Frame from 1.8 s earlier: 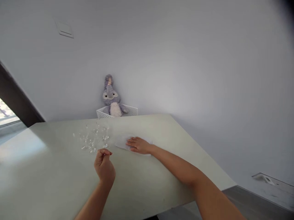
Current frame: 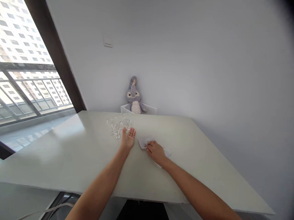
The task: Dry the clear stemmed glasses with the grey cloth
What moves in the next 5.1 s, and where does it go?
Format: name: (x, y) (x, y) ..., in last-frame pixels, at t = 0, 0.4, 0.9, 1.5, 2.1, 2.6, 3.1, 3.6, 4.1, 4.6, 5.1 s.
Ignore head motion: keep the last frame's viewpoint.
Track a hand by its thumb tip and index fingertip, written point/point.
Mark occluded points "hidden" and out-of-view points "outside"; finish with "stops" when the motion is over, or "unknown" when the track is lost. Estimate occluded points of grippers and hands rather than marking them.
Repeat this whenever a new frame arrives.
grey cloth: (151, 147) (160, 141) (152, 151) (155, 153) (148, 153) (151, 151) (154, 148) (157, 146) (154, 137) (164, 143) (161, 140)
clear stemmed glass: (127, 126) (134, 127) (144, 136) (149, 138) (148, 141) (148, 141) (150, 140) (151, 141) (150, 138) (157, 140) (157, 139)
left hand: (125, 128)/(125, 128) (129, 127)/(133, 128) (147, 136)/(145, 131) (150, 139)/(151, 133) (149, 136)/(152, 135) (149, 136)/(152, 135) (148, 136)/(152, 134) (146, 140)/(148, 139) (145, 140)/(145, 139) (150, 143)/(154, 142) (148, 142)/(149, 147)
right hand: (147, 148)/(145, 147) (162, 135)/(161, 138) (152, 143)/(150, 136) (153, 144)/(148, 141) (149, 150)/(147, 142) (151, 151)/(147, 144) (152, 148)/(149, 140) (157, 145)/(153, 139) (154, 146)/(153, 134) (161, 140)/(160, 139) (164, 135)/(161, 135)

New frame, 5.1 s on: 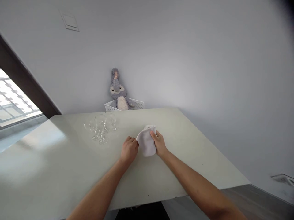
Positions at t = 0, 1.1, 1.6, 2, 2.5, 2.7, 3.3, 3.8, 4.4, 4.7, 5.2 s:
grey cloth: (147, 142) (144, 145) (137, 145) (131, 156) (134, 157) (134, 157) (134, 157) (134, 157) (133, 150) (139, 138) (156, 136)
clear stemmed glass: (145, 137) (135, 137) (128, 138) (115, 133) (138, 137) (166, 114) (170, 114) stops
clear stemmed glass: (113, 122) (113, 122) (113, 122) (113, 122) (113, 122) (113, 122) (113, 122) (113, 122) (113, 122) (115, 123) (134, 131)
left hand: (137, 142)/(138, 147) (140, 139)/(137, 131) (130, 132)/(131, 133) (120, 131)/(112, 128) (143, 142)/(132, 131) (136, 138)/(131, 131) (132, 136)/(129, 131) (116, 135)/(115, 134) (106, 125)/(113, 123) (108, 121)/(115, 122) (136, 132)/(132, 126)
right hand: (152, 132)/(149, 132) (142, 144)/(144, 145) (142, 146)/(139, 142) (137, 155)/(138, 147) (143, 133)/(144, 133) (162, 118)/(162, 119) (168, 119)/(168, 119) (139, 146)/(139, 146) (137, 150)/(134, 150) (148, 133)/(145, 132) (160, 127)/(157, 125)

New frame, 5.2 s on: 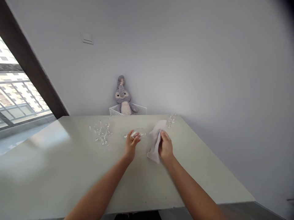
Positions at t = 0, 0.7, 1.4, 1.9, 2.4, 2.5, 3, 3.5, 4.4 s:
grey cloth: (156, 141) (147, 155) (137, 159) (138, 155) (145, 155) (147, 154) (142, 142) (155, 153) (143, 154)
clear stemmed glass: (136, 135) (139, 140) (138, 143) (139, 142) (142, 143) (142, 142) (140, 142) (150, 145) (142, 135)
left hand: (137, 136)/(134, 131) (141, 143)/(142, 134) (138, 139)/(142, 139) (138, 139)/(142, 137) (138, 145)/(139, 141) (138, 145)/(139, 141) (134, 146)/(134, 147) (144, 150)/(144, 145) (141, 142)/(142, 139)
right hand: (160, 133)/(158, 131) (147, 141)/(143, 142) (139, 151)/(138, 149) (140, 150)/(139, 148) (146, 148)/(144, 147) (148, 148)/(146, 148) (142, 149)/(138, 143) (154, 136)/(153, 141) (145, 143)/(147, 145)

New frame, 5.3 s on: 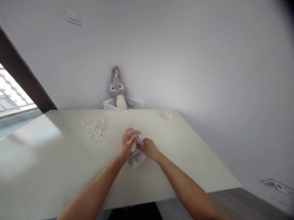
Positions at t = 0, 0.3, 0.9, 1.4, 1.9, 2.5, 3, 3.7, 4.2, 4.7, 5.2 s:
grey cloth: (137, 155) (141, 145) (129, 157) (126, 157) (126, 157) (126, 157) (126, 157) (126, 157) (126, 157) (123, 161) (146, 137)
clear stemmed glass: (131, 136) (129, 133) (119, 131) (128, 137) (122, 136) (159, 126) (178, 117) stops
clear stemmed glass: (97, 132) (97, 132) (97, 132) (97, 132) (97, 132) (97, 132) (97, 132) (97, 132) (97, 132) (97, 131) (116, 125)
left hand: (135, 135)/(132, 129) (131, 132)/(129, 127) (126, 132)/(117, 126) (137, 142)/(128, 132) (133, 137)/(123, 129) (145, 144)/(137, 131) (139, 139)/(136, 131) (138, 138)/(139, 135) (112, 132)/(109, 131) (88, 134)/(94, 134) (111, 125)/(113, 125)
right hand: (137, 145)/(138, 147) (146, 134)/(144, 137) (133, 151)/(138, 154) (146, 134)/(143, 141) (145, 137)/(146, 147) (153, 130)/(152, 131) (176, 120)/(176, 120) (178, 126)/(181, 126) (179, 133)/(178, 133) (130, 166)/(122, 163) (153, 129)/(152, 132)

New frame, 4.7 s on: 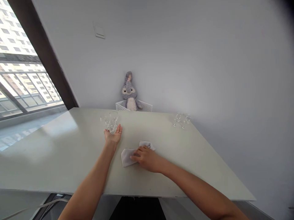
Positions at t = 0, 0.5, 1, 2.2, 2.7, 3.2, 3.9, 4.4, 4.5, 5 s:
grey cloth: (134, 155) (155, 136) (151, 139) (149, 140) (147, 142) (152, 141) (146, 134) (151, 134) (149, 134) (150, 140)
clear stemmed glass: (112, 128) (128, 123) (143, 134) (144, 138) (143, 137) (148, 136) (144, 135) (150, 131) (149, 131) (151, 130)
left hand: (105, 129)/(109, 129) (124, 123)/(126, 123) (145, 135)/(144, 130) (143, 133)/(147, 133) (144, 135)/(146, 132) (141, 137)/(142, 136) (138, 139)/(139, 141) (143, 137)/(144, 133) (143, 137)/(144, 132) (149, 140)/(148, 133)
right hand: (139, 161)/(133, 157) (162, 130)/(161, 132) (150, 140)/(147, 134) (146, 144)/(144, 145) (144, 147)/(143, 146) (151, 140)/(149, 140) (146, 144)/(143, 139) (157, 131)/(153, 132) (154, 134)/(150, 132) (150, 139)/(149, 138)

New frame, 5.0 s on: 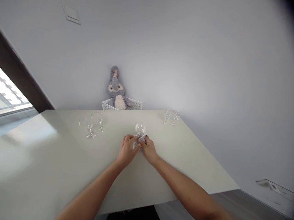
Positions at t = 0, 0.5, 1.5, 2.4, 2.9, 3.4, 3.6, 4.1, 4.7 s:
grey cloth: (140, 142) (137, 139) (133, 149) (133, 149) (131, 148) (142, 139) (145, 141) (136, 146) (137, 145)
clear stemmed glass: (140, 131) (111, 130) (169, 122) stops
clear stemmed glass: (86, 128) (86, 128) (86, 128) (86, 128) (88, 128) (111, 126) (123, 131) (130, 135) (131, 137)
left hand: (138, 143)/(137, 135) (117, 128)/(109, 124) (140, 146)/(138, 138) (93, 132)/(89, 131) (81, 130)/(89, 127) (104, 126)/(109, 127) (119, 130)/(121, 129) (131, 137)/(131, 131) (135, 142)/(136, 133)
right hand: (139, 141)/(138, 140) (137, 147)/(135, 144) (165, 127)/(164, 129) (155, 134)/(155, 133) (124, 161)/(125, 156) (150, 131)/(147, 132) (154, 129)/(152, 129) (134, 146)/(133, 137) (144, 135)/(138, 142)

